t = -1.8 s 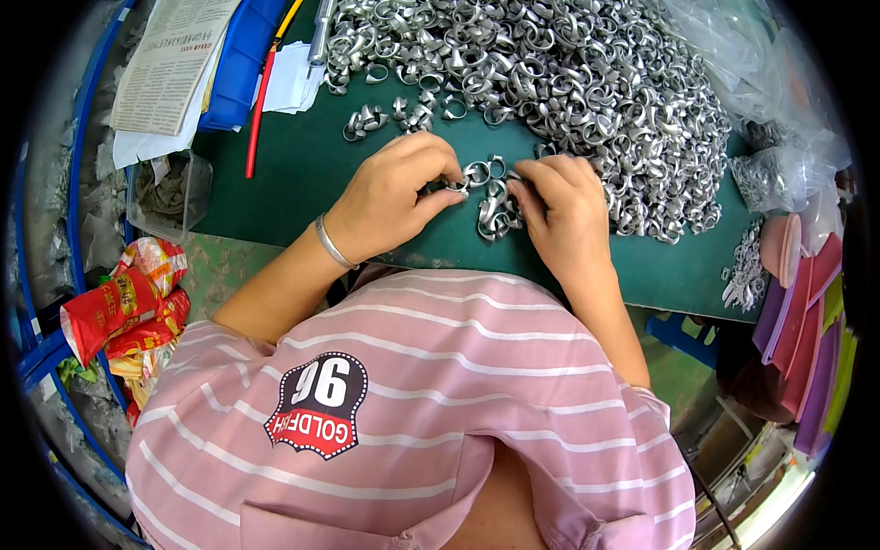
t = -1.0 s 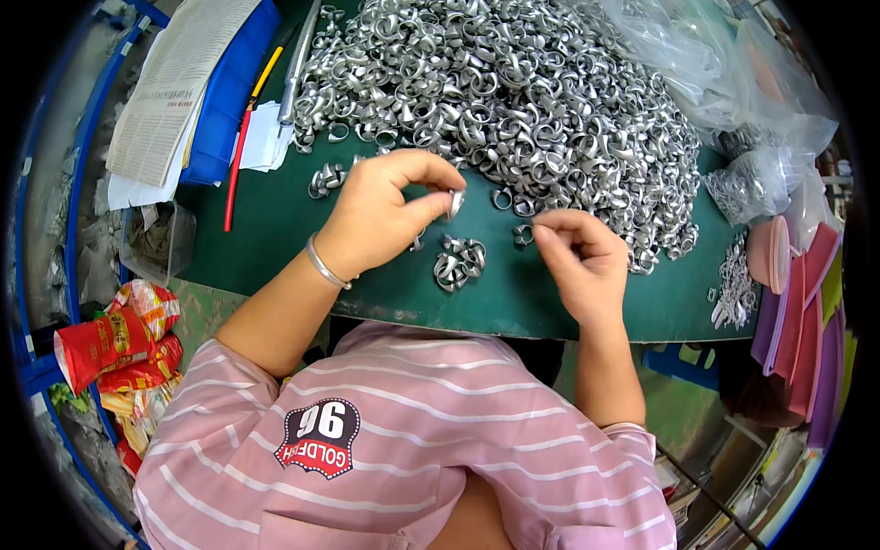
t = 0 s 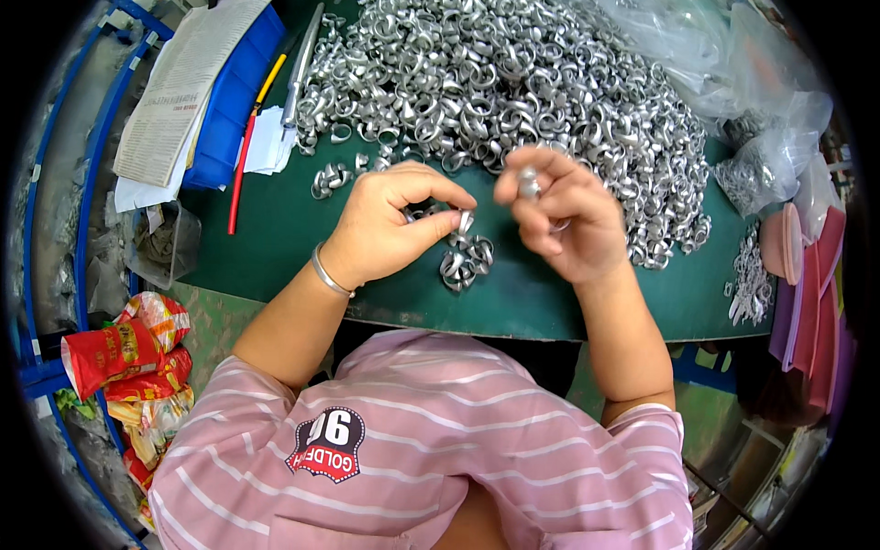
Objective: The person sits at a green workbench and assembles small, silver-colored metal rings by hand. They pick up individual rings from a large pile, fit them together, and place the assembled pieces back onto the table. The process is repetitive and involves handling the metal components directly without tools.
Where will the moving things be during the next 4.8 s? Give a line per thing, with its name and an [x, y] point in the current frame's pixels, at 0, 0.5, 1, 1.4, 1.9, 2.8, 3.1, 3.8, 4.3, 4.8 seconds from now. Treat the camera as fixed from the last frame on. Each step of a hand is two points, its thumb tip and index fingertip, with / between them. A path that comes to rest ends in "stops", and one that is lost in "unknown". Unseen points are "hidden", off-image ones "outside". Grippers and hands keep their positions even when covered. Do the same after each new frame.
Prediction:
tangled cluster of silver rings: [466, 261] [466, 261] [464, 265] [485, 208] [476, 197] [486, 195] [487, 195] [484, 193] [476, 187] [470, 194]
left hand: [452, 218]/[463, 204] [431, 207]/[441, 190] [430, 171]/[438, 166] [459, 230]/[459, 195] [457, 200]/[459, 206] [458, 208]/[467, 189] [459, 203]/[460, 197] [457, 210]/[456, 202] [437, 172]/[450, 179] [468, 223]/[467, 181]
right hand: [552, 176]/[522, 158] [539, 239]/[548, 237] [496, 254]/[508, 247] [511, 201]/[505, 209] [478, 223]/[490, 183] [531, 167]/[495, 204] [530, 176]/[491, 204] [492, 203]/[490, 172] [501, 201]/[497, 181] [489, 214]/[499, 189]

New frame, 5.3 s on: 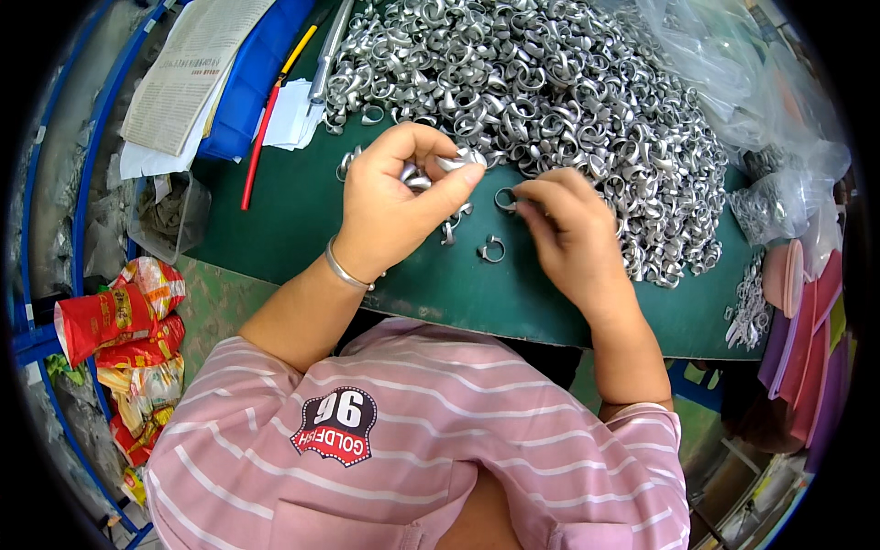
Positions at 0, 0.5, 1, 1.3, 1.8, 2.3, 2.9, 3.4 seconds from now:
silver ring: [491, 250] [491, 250] [491, 250] [520, 228] hidden hidden hidden hidden
handful of silver rings: hidden hidden hidden [408, 168] [426, 167] [443, 166] hidden hidden
left hand: [473, 173]/[455, 155] [482, 189]/[489, 166] [433, 126]/[447, 122] [410, 129]/[433, 109] [395, 108]/[403, 101] [480, 173]/[484, 165] [480, 164]/[492, 150] [467, 167]/[465, 156]
right hand: [532, 206]/[530, 194] [537, 207]/[523, 200] [512, 233]/[501, 218] [515, 229]/[503, 220] [482, 210]/[478, 202] [523, 174]/[512, 162] [541, 175]/[538, 158] [537, 190]/[532, 179]

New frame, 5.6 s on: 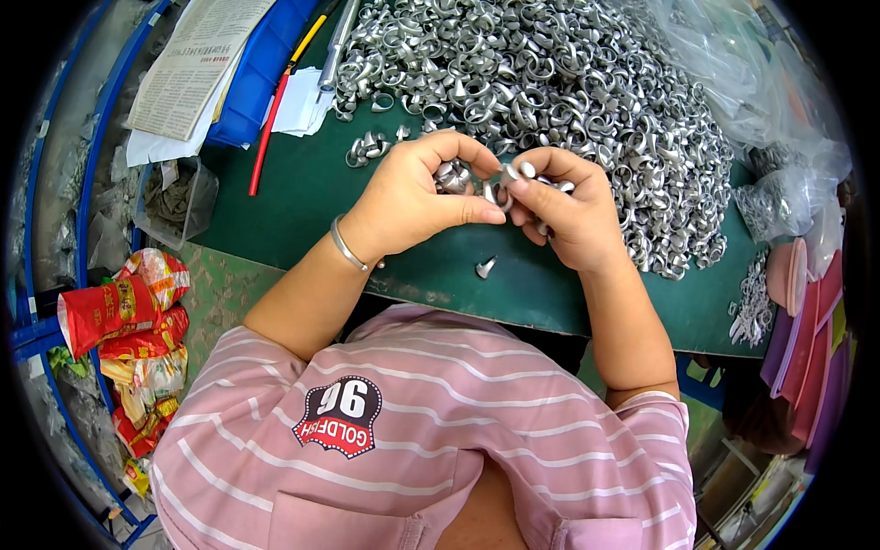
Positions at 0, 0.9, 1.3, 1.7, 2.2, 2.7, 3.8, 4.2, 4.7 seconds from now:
silver ring: hidden hidden hidden hidden hidden hidden [488, 154] [485, 151] [473, 163]
silver ring: hidden hidden hidden hidden hidden hidden [488, 201] [515, 187] [512, 185]
handful of silver rings: [452, 176] [449, 178] [445, 174] [456, 182] [451, 184] [445, 186] [436, 159] [434, 165] [432, 154]
left hand: [498, 209]/[493, 176] [491, 191]/[493, 155] [488, 183]/[495, 145] [495, 195]/[502, 160] [488, 161]/[495, 195] [458, 135]/[474, 154] [471, 148]/[486, 151] [463, 143]/[486, 149] [471, 164]/[484, 150]
right hand: [513, 181]/[506, 180] [523, 180]/[520, 161] [520, 186]/[525, 170] [533, 182]/[534, 166] [527, 179]/[511, 168] [523, 182]/[516, 162] [495, 210]/[501, 196] [514, 184]/[499, 175] [519, 183]/[506, 170]

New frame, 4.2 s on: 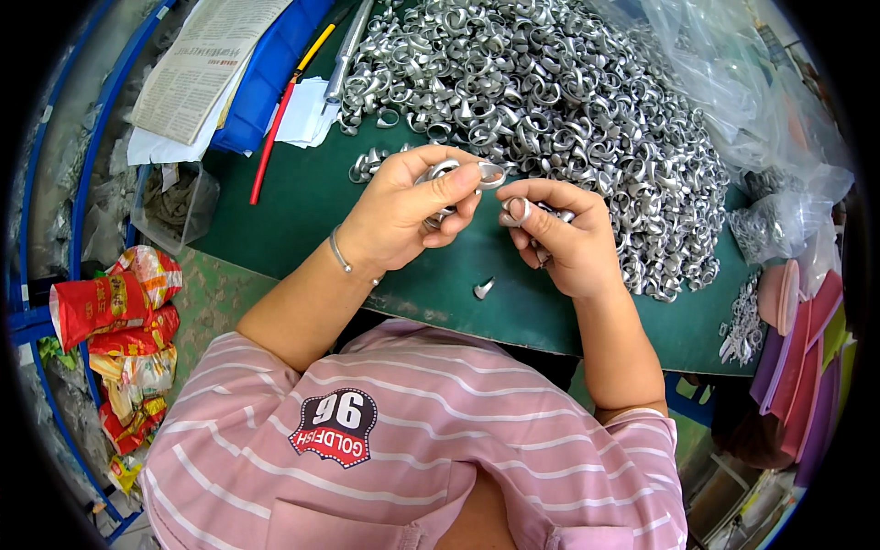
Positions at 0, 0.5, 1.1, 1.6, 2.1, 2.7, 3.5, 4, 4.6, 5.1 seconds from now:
silver ring: [488, 175] [476, 186] [485, 199] [475, 283] [463, 290] stops
silver ring: [516, 210] [513, 209] [517, 210] [534, 210] hidden hidden hidden hidden hidden hidden
handful of silver rings: [437, 186] [436, 175] [440, 181] [456, 268] [445, 259] [338, 232] [393, 230] [399, 232] [587, 157] hidden
left hand: [467, 166]/[489, 172] [474, 187]/[487, 173] [479, 199]/[481, 183] [467, 272]/[473, 264] [476, 264]/[469, 237] [348, 201]/[361, 188] [419, 235]/[414, 223] [390, 197]/[423, 187] [508, 191]/[507, 148] [368, 176]/[369, 155]
right hand: [514, 208]/[500, 198] [519, 207]/[507, 194] [528, 208]/[528, 194] [539, 205]/[533, 185] [486, 245]/[480, 262] [481, 202]/[469, 195] [469, 188]/[470, 179] [530, 179]/[501, 159] [631, 126]/[600, 106] [713, 27]/[712, 27]

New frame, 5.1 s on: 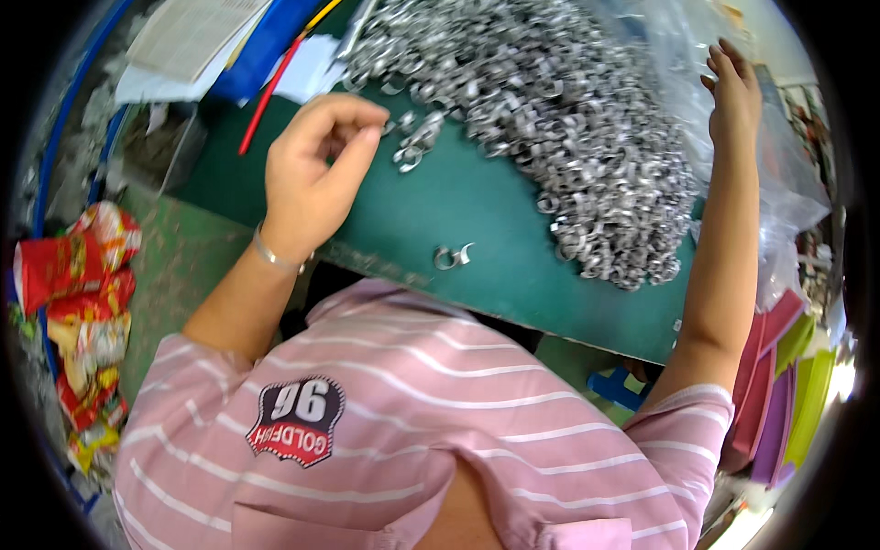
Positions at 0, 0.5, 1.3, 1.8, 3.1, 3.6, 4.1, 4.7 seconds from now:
silver ring: [465, 253] [480, 246] [519, 183] hidden hidden hidden hidden hidden
silver ring: [445, 257] [467, 240] [525, 167] hidden hidden hidden hidden hidden
silver ring: hidden hidden hidden hidden [439, 194] [479, 194] [474, 205] hidden
silver ring: hidden hidden hidden hidden [500, 198] [518, 214] [525, 220] hidden
left hand: [366, 137]/[370, 117] [393, 176]/[395, 133] [386, 190]/[393, 167] [368, 197]/[372, 180] [430, 179]/[444, 165] [473, 189]/[480, 177] [467, 204]/[485, 191] [450, 202]/[459, 190]
right hand: [703, 50]/[701, 48] [466, 252]/[466, 227] [523, 181]/[511, 148] outside [508, 214]/[508, 186] [506, 233]/[533, 195] [533, 235]/[535, 206] [486, 234]/[493, 219]

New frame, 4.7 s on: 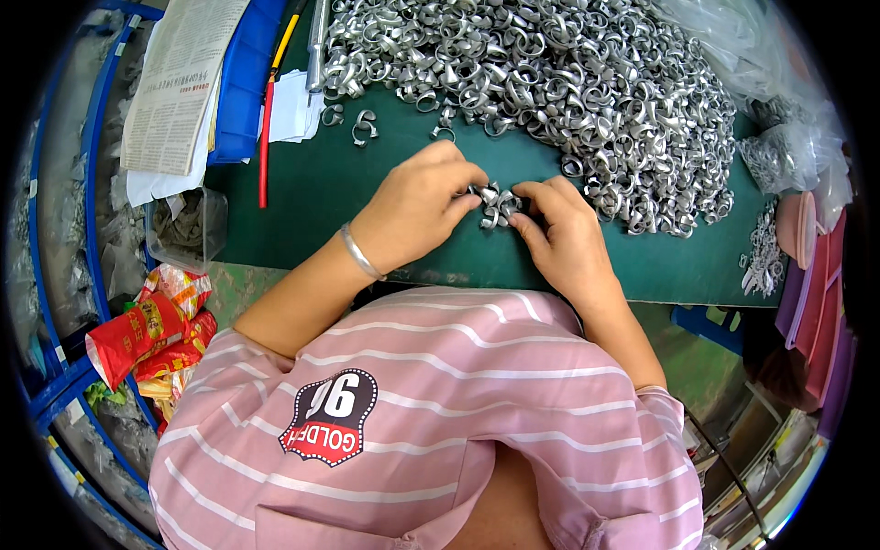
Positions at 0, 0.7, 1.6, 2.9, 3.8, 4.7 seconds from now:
small bunch of silver rings: hidden [438, 176] hidden hidden [451, 204] [427, 230]
left hand: [475, 194]/[481, 179] [469, 177]/[471, 163] [472, 179]/[481, 145] [463, 173]/[479, 177] [485, 207]/[491, 205] [429, 201]/[463, 209]
right hand: [521, 216]/[524, 199] [515, 220]/[517, 197] [528, 199]/[524, 183] [554, 186]/[555, 169] [536, 208]/[525, 196] [513, 194]/[502, 181]

